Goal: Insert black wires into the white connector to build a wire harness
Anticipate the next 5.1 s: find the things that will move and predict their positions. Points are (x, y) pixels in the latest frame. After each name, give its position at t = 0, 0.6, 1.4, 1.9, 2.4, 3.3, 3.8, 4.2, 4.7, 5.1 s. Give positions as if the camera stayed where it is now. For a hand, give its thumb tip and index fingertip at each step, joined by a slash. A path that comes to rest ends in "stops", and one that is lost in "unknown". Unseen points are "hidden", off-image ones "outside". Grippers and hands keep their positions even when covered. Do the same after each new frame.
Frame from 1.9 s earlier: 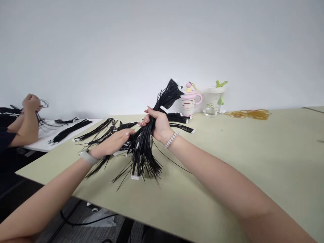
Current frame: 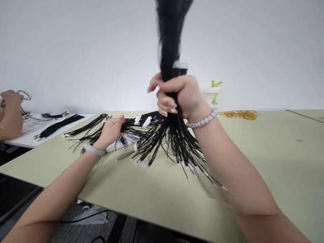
thick bundle of black wires with white connectors: (171, 91) (175, 87) (158, 100) (213, 52) (226, 86) (248, 85) (232, 86) (196, 114) (184, 113) (194, 105)
small bundle of black wires with white connectors: (119, 127) (119, 126) (114, 117) (111, 111) (126, 101) (139, 97) (131, 85) (118, 87) (137, 105) (146, 110)
right hand: (156, 84)/(153, 93) (161, 84)/(158, 91) (146, 110)/(139, 115) (212, 24)/(209, 37) (202, 83)/(198, 88) (239, 87)/(226, 101) (216, 89)/(207, 99) (176, 107)/(173, 106) (162, 117)/(166, 113) (170, 96)/(176, 95)

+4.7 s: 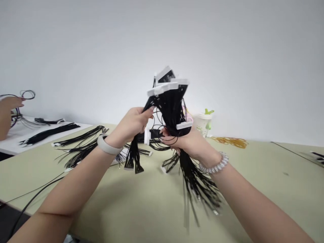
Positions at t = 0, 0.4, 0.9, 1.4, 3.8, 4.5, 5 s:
thick bundle of black wires with white connectors: (180, 138) (191, 132) (180, 136) (207, 120) (202, 163) (206, 170) (206, 170)
small bundle of black wires with white connectors: (139, 125) (146, 129) (148, 140) (146, 126) (106, 98) (203, 197) (203, 197)
single black wire harness with loose ends: hidden hidden hidden hidden hidden outside (200, 141)
left hand: (156, 111)/(150, 120) (164, 126)/(163, 129) (165, 134)/(167, 138) (161, 125)/(156, 131) (96, 100)/(110, 96) (203, 210)/(214, 230) (192, 137)/(189, 145)
right hand: (160, 140)/(164, 135) (169, 122)/(174, 121) (162, 130)/(164, 125) (179, 113)/(182, 113) (180, 153)/(183, 153) outside (192, 144)/(189, 150)

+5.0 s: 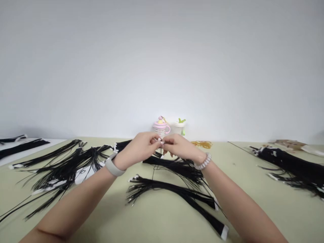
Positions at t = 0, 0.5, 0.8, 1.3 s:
single black wire harness with loose ends: (167, 143) (172, 131) (172, 142) (165, 124)
left hand: (161, 140)/(160, 147) (145, 123)/(142, 130) (145, 135)/(140, 141) (127, 117)/(127, 121)
right hand: (162, 146)/(161, 151) (178, 139)/(171, 140) (188, 146)/(186, 148) (180, 129)/(179, 130)

